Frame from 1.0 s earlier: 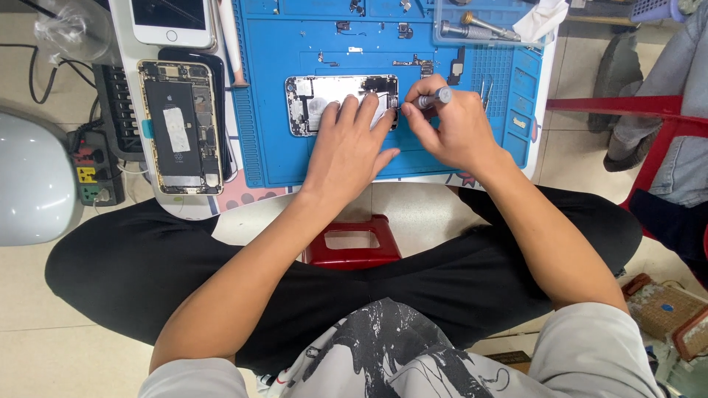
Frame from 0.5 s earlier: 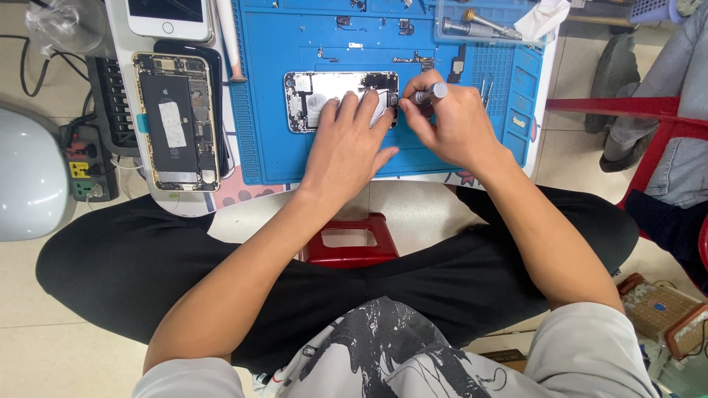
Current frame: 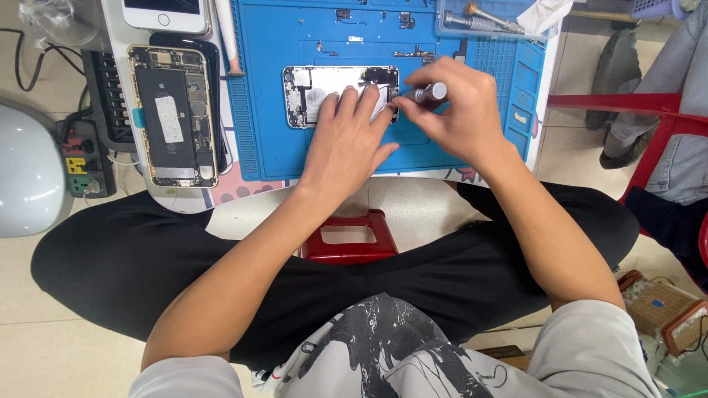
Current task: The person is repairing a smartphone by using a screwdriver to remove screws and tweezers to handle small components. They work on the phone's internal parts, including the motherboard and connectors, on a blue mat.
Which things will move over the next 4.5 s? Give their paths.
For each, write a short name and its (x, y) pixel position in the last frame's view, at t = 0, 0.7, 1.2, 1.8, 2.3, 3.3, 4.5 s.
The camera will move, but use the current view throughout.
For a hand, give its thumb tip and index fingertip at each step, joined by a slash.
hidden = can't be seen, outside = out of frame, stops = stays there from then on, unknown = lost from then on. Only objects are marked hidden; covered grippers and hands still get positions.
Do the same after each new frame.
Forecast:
silver precision screwdriver: (425, 95) (410, 96) (410, 99) (411, 101) (403, 101) (426, 91) (453, 78)
left hand: (396, 145)/(384, 106) (393, 147)/(386, 102) (394, 147)/(386, 102) (394, 147)/(385, 103) (394, 148)/(385, 104) (391, 148)/(387, 102) (396, 114)/(392, 110)
right hand: (399, 95)/(409, 89) (411, 92)/(409, 85) (411, 88)/(414, 77) (430, 96)/(420, 86) (421, 87)/(419, 80) (416, 98)/(419, 77) (437, 76)/(454, 63)

